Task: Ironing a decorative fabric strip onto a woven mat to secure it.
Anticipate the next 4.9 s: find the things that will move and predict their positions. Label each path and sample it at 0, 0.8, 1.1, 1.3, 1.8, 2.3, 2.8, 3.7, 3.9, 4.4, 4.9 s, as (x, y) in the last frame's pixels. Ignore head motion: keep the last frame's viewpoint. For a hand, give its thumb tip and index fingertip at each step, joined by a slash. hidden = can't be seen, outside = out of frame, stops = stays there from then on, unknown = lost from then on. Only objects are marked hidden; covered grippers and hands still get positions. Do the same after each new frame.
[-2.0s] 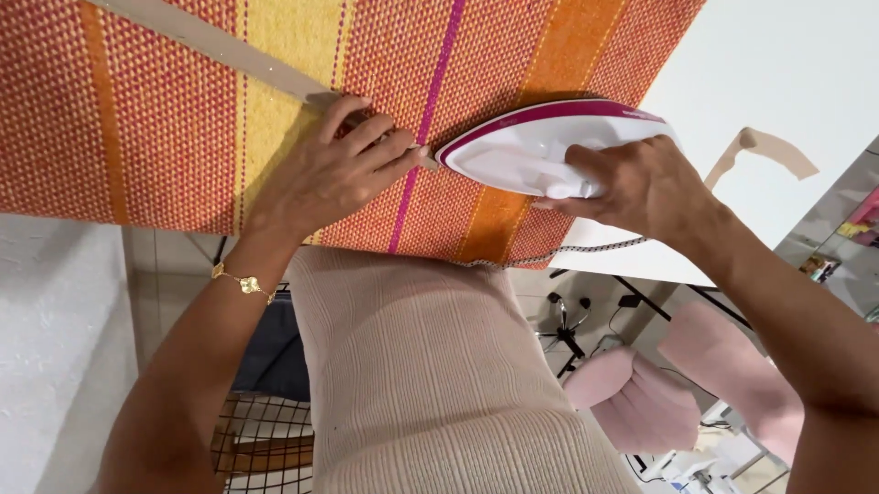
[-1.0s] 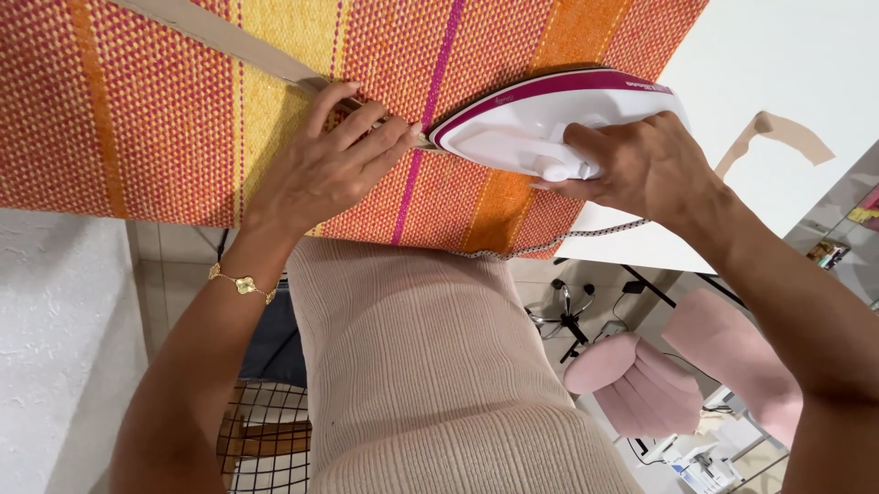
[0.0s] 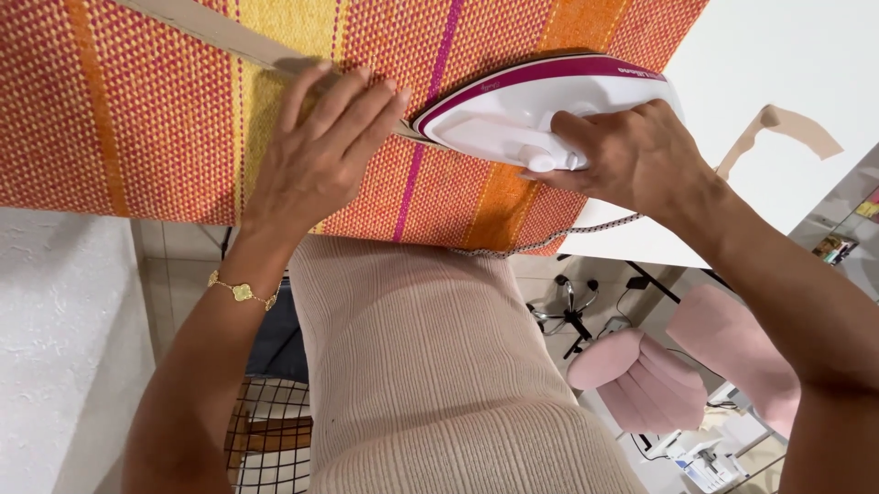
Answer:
white and magenta clothes iron: (548, 113) (542, 109) (538, 109) (534, 108) (530, 105) (523, 104) (519, 102) (511, 100) (511, 98) (508, 98) (502, 95)
left hand: (378, 121)/(402, 98) (363, 128)/(396, 106) (364, 129)/(395, 107) (350, 119)/(382, 93) (328, 112)/(382, 92) (327, 112)/(379, 91) (313, 97)/(363, 76) (326, 119)/(354, 104) (327, 121)/(347, 111) (297, 103)/(355, 77) (295, 103)/(347, 79)
right hand: (529, 175)/(573, 136) (526, 174)/(571, 138) (524, 172)/(571, 139) (519, 171)/(569, 139) (515, 170)/(564, 136) (510, 166)/(559, 133) (504, 166)/(558, 133) (495, 159)/(543, 125) (496, 159)/(543, 126) (494, 158)/(545, 128) (486, 157)/(534, 122)

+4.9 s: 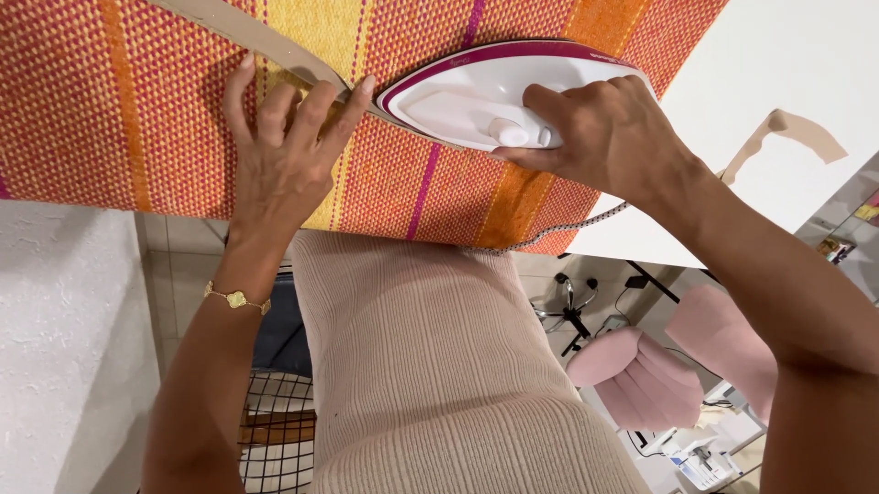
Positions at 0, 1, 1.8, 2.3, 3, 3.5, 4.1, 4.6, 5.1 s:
white and magenta clothes iron: (516, 95) (504, 90) (503, 92) (492, 89) (484, 85) (477, 77) (472, 72) stops
long beige fabric strip: (275, 45) (272, 45) (272, 51) (271, 51) (266, 47) (258, 43) (240, 32) (225, 21) (215, 15)
left hand: (311, 100)/(364, 77) (296, 109)/(349, 68) (253, 99)/(347, 48) (246, 99)/(344, 45) (249, 95)/(331, 43) (247, 96)/(320, 41) (242, 100)/(282, 29) (273, 90)/(288, 27) (272, 88)/(279, 27)
right hand: (500, 156)/(547, 122) (488, 151)/(541, 117) (486, 151)/(539, 115) (477, 147)/(532, 110) (469, 142)/(524, 104) (463, 138)/(522, 99) (457, 135)/(515, 93) (459, 130)/(506, 88) (451, 130)/(511, 95)

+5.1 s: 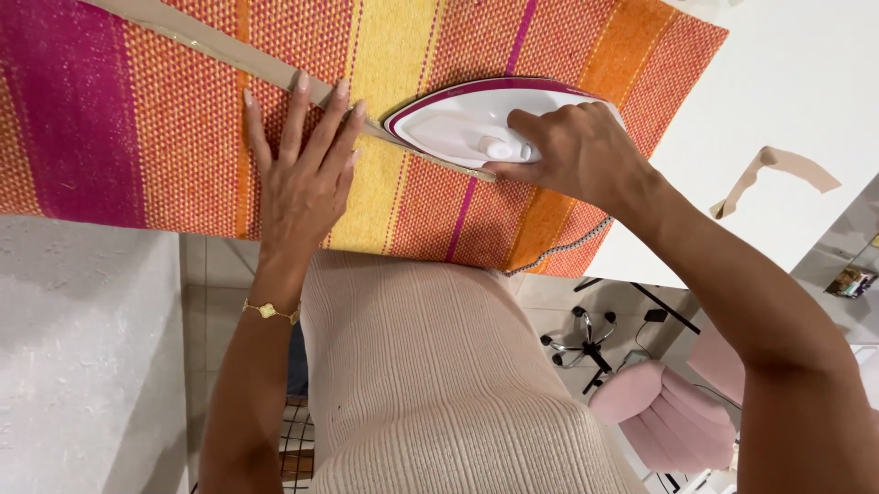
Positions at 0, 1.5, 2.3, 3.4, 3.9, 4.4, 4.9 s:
white and magenta clothes iron: (504, 123) (490, 116) (488, 115) (476, 109) (465, 105) stops
long beige fabric strip: (316, 92) (302, 83) (300, 81) (295, 79) (287, 76) (284, 76) (272, 71)
left hand: (349, 142)/(362, 99) (328, 114)/(353, 74) (316, 114)/(346, 84) (307, 116)/(335, 78) (301, 122)/(324, 72) (302, 105)/(328, 68) (283, 110)/(312, 75)
right hand: (488, 171)/(534, 143) (473, 161)/(517, 133) (470, 161)/(516, 134) (459, 153)/(503, 125) (448, 149)/(493, 119) stops

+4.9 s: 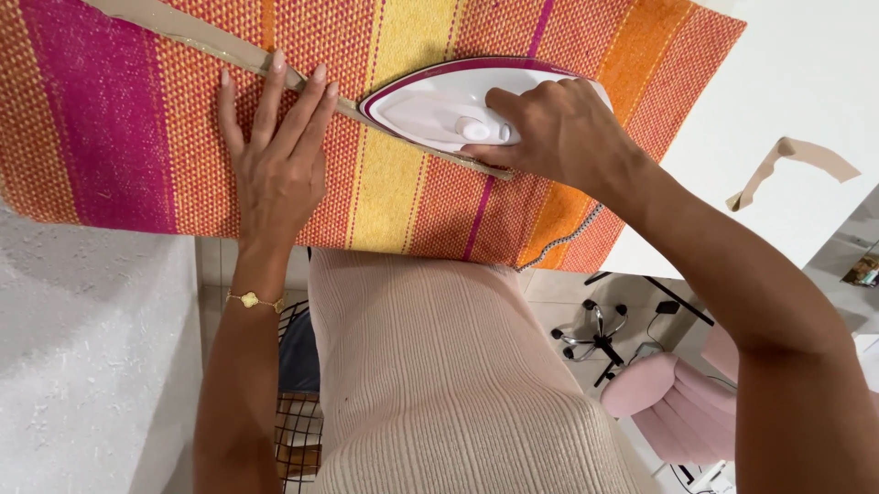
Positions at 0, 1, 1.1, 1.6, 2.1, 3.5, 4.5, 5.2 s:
white and magenta clothes iron: (485, 106) (461, 96) (462, 96) (462, 97) (462, 98) (443, 96) stops
long beige fabric strip: (295, 80) (288, 76) (285, 76) (274, 69) (267, 66) (247, 62) (234, 60) (210, 49)
left hand: (305, 117)/(335, 83) (301, 118)/(326, 77) (300, 120)/(319, 74) (292, 99)/(318, 69) (285, 102)/(308, 69) (268, 81)/(294, 44) (96, 1)/outside (278, 89)/(297, 58)
right hand: (468, 151)/(509, 121) (443, 141)/(493, 108) (442, 141)/(495, 111) (444, 141)/(495, 111) (443, 141)/(497, 114) (425, 131)/(469, 104) (429, 127)/(461, 105) (427, 139)/(463, 110)

